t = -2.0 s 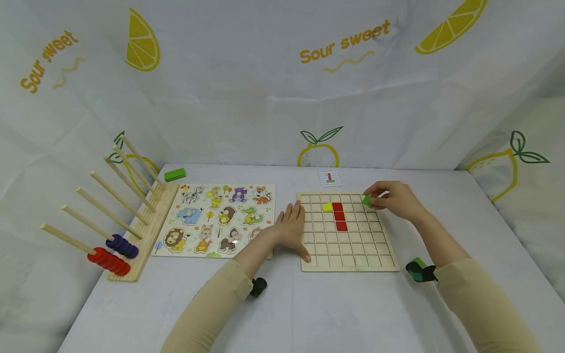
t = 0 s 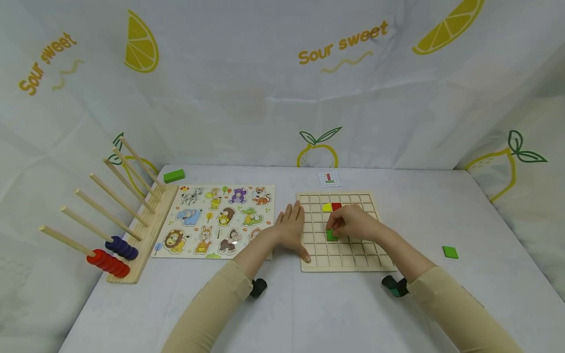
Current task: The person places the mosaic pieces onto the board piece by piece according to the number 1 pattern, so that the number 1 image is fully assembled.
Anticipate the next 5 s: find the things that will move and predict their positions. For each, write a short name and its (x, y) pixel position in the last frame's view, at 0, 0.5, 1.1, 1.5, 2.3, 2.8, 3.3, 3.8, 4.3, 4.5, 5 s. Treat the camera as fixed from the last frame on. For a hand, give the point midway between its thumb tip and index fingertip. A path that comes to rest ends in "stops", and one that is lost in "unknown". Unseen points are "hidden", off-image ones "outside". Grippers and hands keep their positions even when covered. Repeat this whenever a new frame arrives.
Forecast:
green square mosaic tile: (417, 263) (417, 263) (417, 263) (417, 263) (417, 263) (417, 263) (418, 263) (413, 255) (410, 252) (411, 251) (391, 234)
right hand: (338, 235) (337, 236) (339, 235) (351, 228) (410, 252) (427, 265) (428, 267) (423, 259) (421, 257) (420, 254) (399, 234)

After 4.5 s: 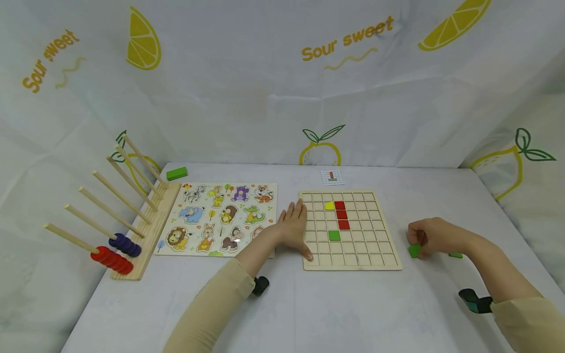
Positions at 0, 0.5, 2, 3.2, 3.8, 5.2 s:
green square mosaic tile: (415, 251) (395, 233) (348, 233) stops
right hand: (424, 254) (403, 234) (354, 232) (352, 235) (354, 235) (432, 226)

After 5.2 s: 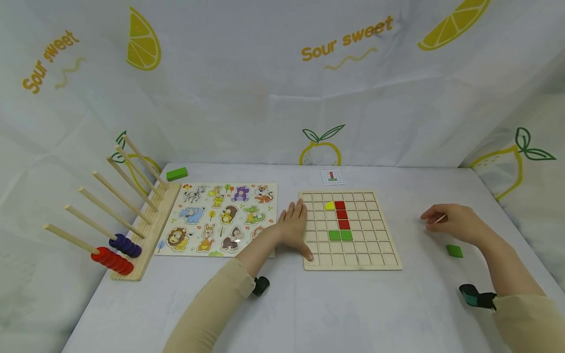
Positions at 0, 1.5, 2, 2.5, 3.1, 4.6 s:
green square mosaic tile: (455, 251) (454, 251) (455, 249) (444, 242) (428, 231) (364, 233)
right hand: (432, 226) (465, 255) (466, 254) (454, 244) (434, 232) (372, 233)

